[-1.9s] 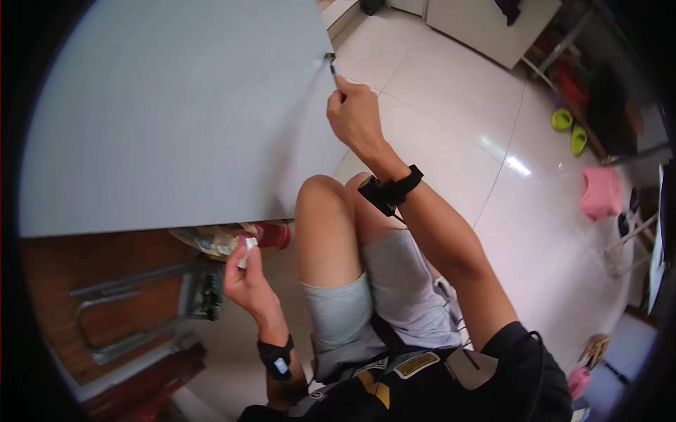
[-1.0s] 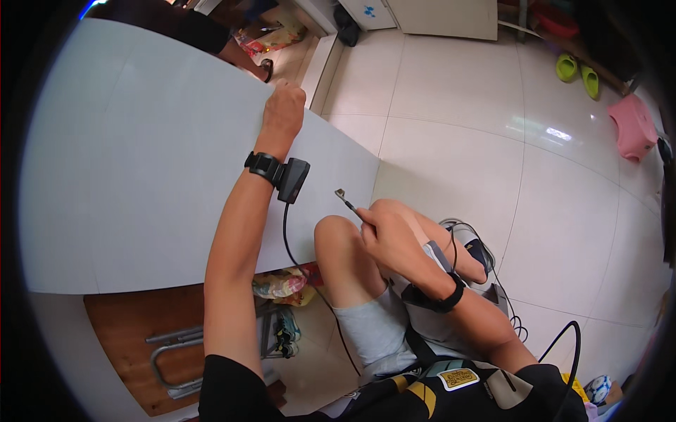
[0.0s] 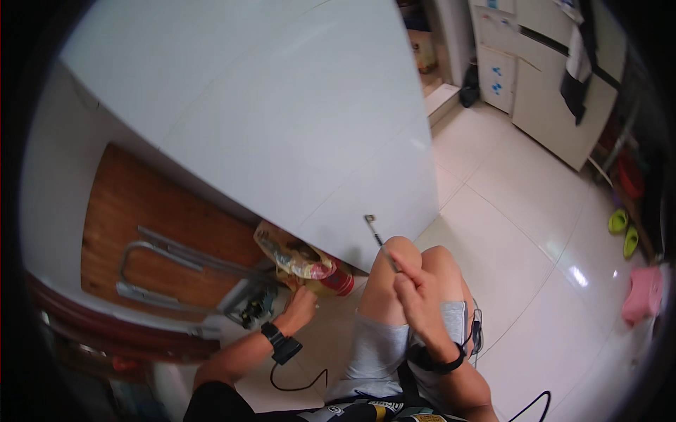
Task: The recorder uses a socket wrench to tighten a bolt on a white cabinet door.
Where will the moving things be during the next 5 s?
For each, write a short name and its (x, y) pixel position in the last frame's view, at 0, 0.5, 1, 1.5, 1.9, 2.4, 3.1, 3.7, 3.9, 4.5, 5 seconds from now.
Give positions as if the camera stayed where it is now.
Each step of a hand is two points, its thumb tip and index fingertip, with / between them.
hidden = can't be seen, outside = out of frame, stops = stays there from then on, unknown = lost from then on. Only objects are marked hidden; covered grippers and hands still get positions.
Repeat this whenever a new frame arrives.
small metal scraper tool: (380, 244) (342, 238) (337, 251) (354, 222) (386, 174) (385, 189) (341, 250) (338, 246) (362, 225) (365, 212) (390, 190)
crumpled white tissue: hidden hidden (327, 308) (338, 314) (341, 316) (340, 319) (331, 314) (331, 311) stops
left hand: (312, 303)/(313, 304) (334, 363)/(331, 357) (332, 309)/(332, 301) (341, 315)/(343, 307) (344, 317)/(346, 310) (345, 318)/(347, 311) (336, 315)/(336, 308) (335, 311)/(335, 305) (338, 309)/(338, 304) stops
right hand: (399, 276)/(392, 256) (351, 265)/(351, 246) (349, 275)/(348, 257) (369, 243)/(370, 226) (394, 196)/(397, 181) (395, 209)/(395, 195) (353, 280)/(350, 264) (351, 273)/(347, 256) (370, 251)/(366, 234) (375, 239)/(372, 222) (397, 210)/(398, 196)

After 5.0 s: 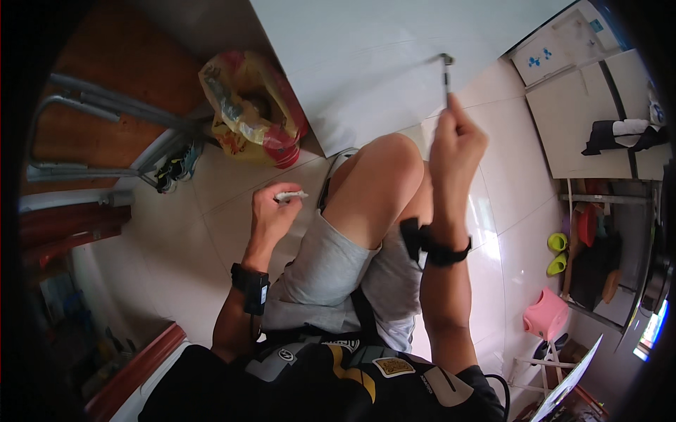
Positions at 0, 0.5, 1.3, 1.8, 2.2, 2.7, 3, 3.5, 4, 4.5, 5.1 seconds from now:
small metal scraper tool: (447, 84) (435, 85) (469, 74) (352, 121) (357, 123) (381, 110) (398, 105) (401, 100) (420, 88) (453, 89) (473, 74)
right hand: (447, 113)/(448, 97) (441, 116)/(442, 97) (463, 109)/(462, 90) (353, 166)/(363, 136) (350, 158)/(357, 133) (385, 139)/(382, 126) (392, 136)/(390, 122) (408, 133)/(413, 111) (430, 120)/(432, 100) (451, 109)/(447, 97) (466, 94)/(463, 87)

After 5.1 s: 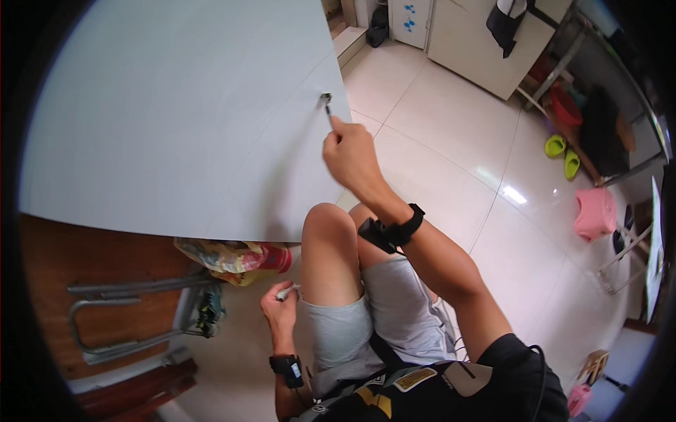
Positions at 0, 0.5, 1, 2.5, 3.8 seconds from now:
small metal scraper tool: (328, 113) (353, 95) (369, 157) (273, 241) (261, 226)
crumpled white tissue: (286, 292) (272, 240) hidden hidden hidden
left hand: (293, 289)/(290, 282) (277, 242)/(274, 236) (341, 78)/(342, 77) (301, 357)/(299, 354) (298, 343)/(297, 340)
right hand: (334, 135)/(333, 128) (354, 113)/(349, 116) (369, 177)/(370, 165) (275, 265)/(266, 248) (274, 252)/(263, 233)

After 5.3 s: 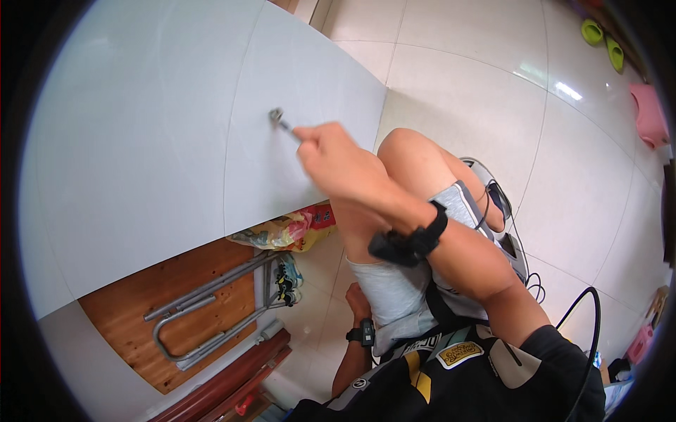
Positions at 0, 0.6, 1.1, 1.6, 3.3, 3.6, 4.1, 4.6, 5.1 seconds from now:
small metal scraper tool: (288, 129) (312, 98) (295, 116) (289, 94) (391, 96) (393, 87) (326, 163) (301, 226) (295, 221)
left hand: (362, 282)/(366, 287) (372, 278)/(369, 285) (376, 281)/(374, 286) (375, 280)/(373, 285) (301, 66)/(303, 68) (299, 182)/(299, 181) (361, 306)/(362, 301) (375, 294)/(371, 289) (370, 276)/(366, 269)
right hand: (314, 141)/(297, 129) (318, 121)/(314, 131) (310, 126)/(305, 130) (311, 95)/(311, 107) (398, 123)/(394, 105) (405, 117)/(399, 100) (366, 188)/(349, 163) (320, 240)/(310, 222) (310, 224)/(306, 221)

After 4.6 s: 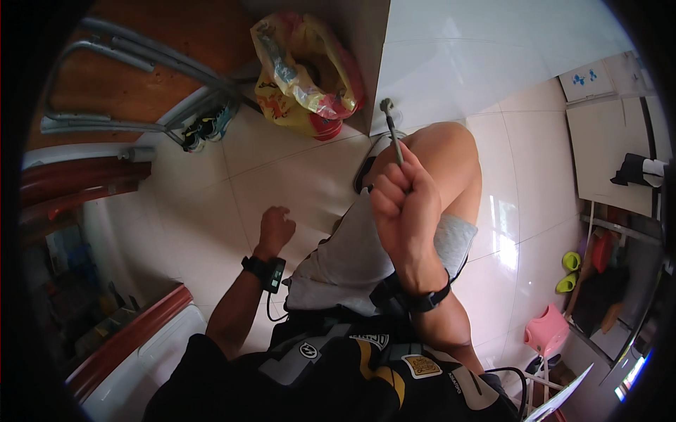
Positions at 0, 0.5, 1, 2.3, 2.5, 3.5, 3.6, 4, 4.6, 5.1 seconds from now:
small metal scraper tool: (393, 131) (397, 121) (409, 114) (418, 125) (411, 117) (441, 105) (451, 113) (452, 103) (476, 122) (476, 98)
crumpled white tissue: hidden hidden (322, 197) (353, 162) (334, 165) (350, 123) (374, 117) (422, 94) hidden hidden
left hand: (289, 223)/(288, 215) (318, 210)/(318, 201) (326, 199)/(327, 188) (359, 168)/(363, 156) (343, 166)/(346, 152) (353, 128)/(352, 118) (379, 120)/(381, 110) (408, 101)/(420, 98) (358, 133)/(363, 136) (286, 188)/(292, 186)
right hand: (403, 164)/(395, 136) (406, 141)/(408, 136) (424, 130)/(430, 138) (421, 132)/(426, 137) (413, 133)/(411, 124) (437, 134)/(432, 107) (450, 135)/(445, 113) (444, 132)/(440, 100) (463, 150)/(463, 123) (467, 115)/(453, 115)

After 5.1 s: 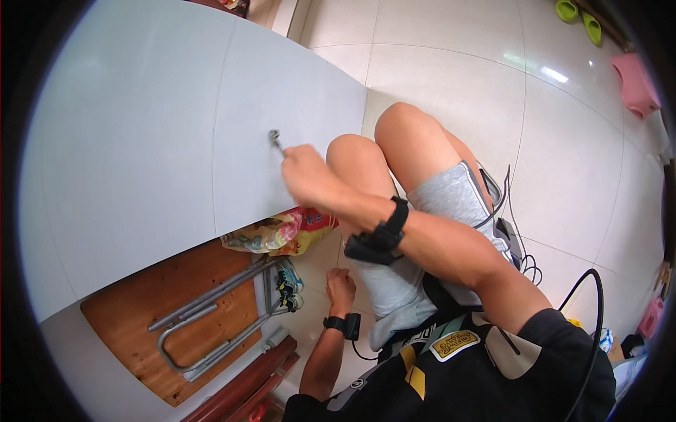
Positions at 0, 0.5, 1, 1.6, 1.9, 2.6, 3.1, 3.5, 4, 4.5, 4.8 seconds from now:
small metal scraper tool: (280, 147) (302, 102) (274, 113) (287, 71) (286, 55) (299, 61) (297, 48) (292, 64) (271, 42) (323, 80) (316, 82)
crumpled white tissue: hidden hidden hidden hidden hidden hidden hidden (331, 259) (233, 130) hidden hidden
left hand: (345, 277)/(347, 272) (347, 263)/(349, 256) (353, 273)/(354, 267) (355, 264)/(356, 262) (357, 264)/(356, 263) (359, 267)/(356, 265) (351, 273)/(350, 267) (331, 257)/(331, 251) (230, 141)/(230, 129) (247, 33)/(247, 37) (281, 107)/(282, 111)
right hand: (293, 159)/(291, 173) (304, 125)/(306, 141) (284, 123)/(287, 127) (304, 84)/(300, 92) (304, 72)/(297, 77) (315, 77)/(302, 70) (308, 68)/(298, 59) (315, 82)/(305, 82) (287, 59)/(279, 57) (335, 91)/(326, 96) (334, 96)/(323, 97)

